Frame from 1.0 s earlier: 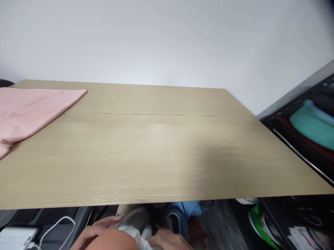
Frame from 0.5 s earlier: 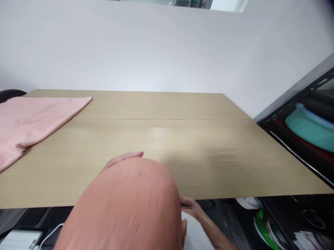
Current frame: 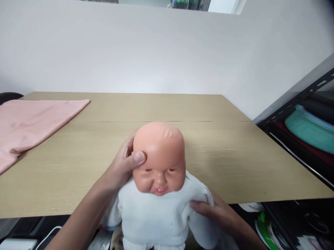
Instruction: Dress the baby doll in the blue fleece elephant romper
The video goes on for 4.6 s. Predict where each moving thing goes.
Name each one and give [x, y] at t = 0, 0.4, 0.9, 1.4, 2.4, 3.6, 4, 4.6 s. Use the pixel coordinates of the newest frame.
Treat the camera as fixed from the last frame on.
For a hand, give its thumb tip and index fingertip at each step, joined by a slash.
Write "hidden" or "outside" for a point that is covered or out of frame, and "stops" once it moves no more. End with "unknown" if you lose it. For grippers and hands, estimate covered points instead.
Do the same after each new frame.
baby doll in white outfit: [158, 212] [158, 182] [159, 158] [157, 141] [157, 137] stops
blue fleece elephant romper: [183, 211] [183, 211] hidden hidden hidden [174, 218] [167, 223] [179, 231]
left hand: [143, 151]/[155, 142] [149, 118]/[160, 125] [157, 107]/[164, 116] [154, 98]/[159, 106] [156, 98]/[161, 109] [161, 220]/[156, 201] [151, 231]/[149, 230] outside/[165, 239]
right hand: [189, 203]/[178, 180] [181, 161]/[175, 159] [178, 147]/[177, 141] [183, 143]/[186, 136] [185, 141]/[187, 139] unknown

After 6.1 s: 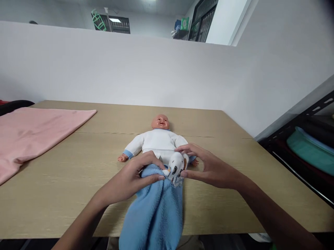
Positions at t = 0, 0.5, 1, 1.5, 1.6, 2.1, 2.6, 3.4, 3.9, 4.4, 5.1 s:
blue fleece elephant romper: [157, 201] [167, 187] [168, 180] [171, 186] [170, 181] [169, 183] [158, 203] [159, 211] [154, 218] stops
left hand: [165, 177]/[167, 172] [161, 181]/[159, 168] [156, 178]/[153, 171] [170, 188]/[179, 138] [170, 177]/[177, 154] [157, 188]/[161, 174] [139, 234]/[155, 207] [153, 243]/[162, 201] [139, 223]/[140, 201] [141, 233]/[149, 194] [141, 211]/[137, 192]
right hand: [180, 177]/[175, 155] [183, 164]/[182, 158] [178, 173]/[179, 160] [184, 168]/[181, 173] [183, 166]/[188, 169] [174, 185]/[177, 173] [170, 221]/[153, 193] [158, 244]/[141, 202] [166, 222]/[157, 198] [166, 233]/[152, 191] [150, 210]/[152, 196]

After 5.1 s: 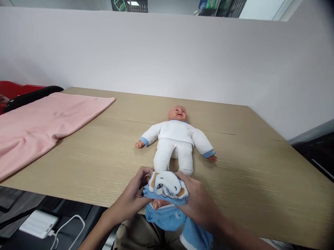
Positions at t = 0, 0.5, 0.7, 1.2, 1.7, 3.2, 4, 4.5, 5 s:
blue fleece elephant romper: [170, 205] [176, 198] [178, 192] [181, 188] [188, 187] [187, 186] [190, 192] [191, 195] [191, 196]
left hand: [158, 195]/[155, 178] [156, 187]/[156, 177] [161, 193]/[156, 173] [158, 166]/[159, 164] [180, 177]/[185, 167] [185, 192]/[192, 179] [184, 184]/[184, 178] [185, 192]/[195, 176] [181, 191]/[196, 176]
right hand: [167, 197]/[169, 185] [172, 189]/[171, 189] [172, 189]/[173, 177] [191, 183]/[189, 179] [184, 181]/[174, 163] [205, 191]/[189, 190] [201, 196]/[198, 198] [201, 206]/[194, 182] [199, 203]/[198, 186]

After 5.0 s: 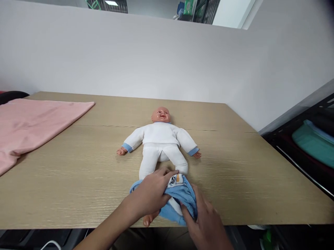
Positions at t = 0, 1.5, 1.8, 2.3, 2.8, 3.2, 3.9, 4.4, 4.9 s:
blue fleece elephant romper: [176, 197] [170, 194] [169, 189] [167, 186] [165, 185] [162, 183] [161, 165] [161, 165] [161, 162]
left hand: [166, 194]/[181, 176] [171, 200]/[177, 175] [165, 195]/[168, 183] [163, 188]/[161, 187] [157, 178]/[153, 171] [140, 175]/[139, 176] [147, 142]/[144, 145] [142, 149]/[142, 150] [142, 143]/[142, 144]
right hand: [184, 203]/[184, 185] [179, 203]/[187, 184] [189, 194]/[184, 179] [184, 185]/[182, 183] [186, 169]/[186, 175] [179, 170]/[182, 170] [173, 143]/[174, 145] [179, 150]/[175, 152] [179, 143]/[174, 143]

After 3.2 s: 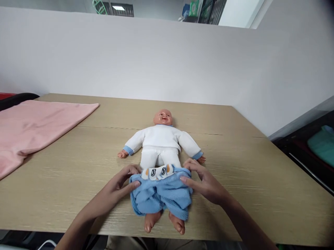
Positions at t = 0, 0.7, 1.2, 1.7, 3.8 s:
baby doll in white outfit: [161, 147] [161, 147] [161, 147] [161, 147] [157, 140]
blue fleece elephant romper: [162, 191] [162, 170] [162, 171] [162, 167] [161, 161]
left hand: [139, 181]/[138, 181] [148, 145]/[145, 149] [142, 153]/[143, 154] [143, 146]/[143, 147] [141, 133]/[140, 134]
right hand: [181, 177]/[184, 178] [175, 147]/[176, 149] [181, 155]/[177, 157] [181, 147]/[176, 147] [134, 136]/[127, 137]

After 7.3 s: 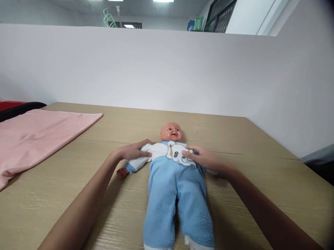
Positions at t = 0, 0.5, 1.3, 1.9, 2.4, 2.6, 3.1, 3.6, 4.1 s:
left hand: [152, 155]/[154, 147] [194, 158]/[192, 150] [204, 155]/[201, 154] [197, 149]/[197, 149] [190, 146]/[192, 143] [191, 145]/[191, 143] [184, 146]/[189, 144] [190, 146]/[188, 144] [157, 159]/[155, 161]
right hand: [180, 152]/[179, 153] [218, 179]/[220, 163] [199, 164]/[196, 158] [203, 153]/[204, 158] unknown

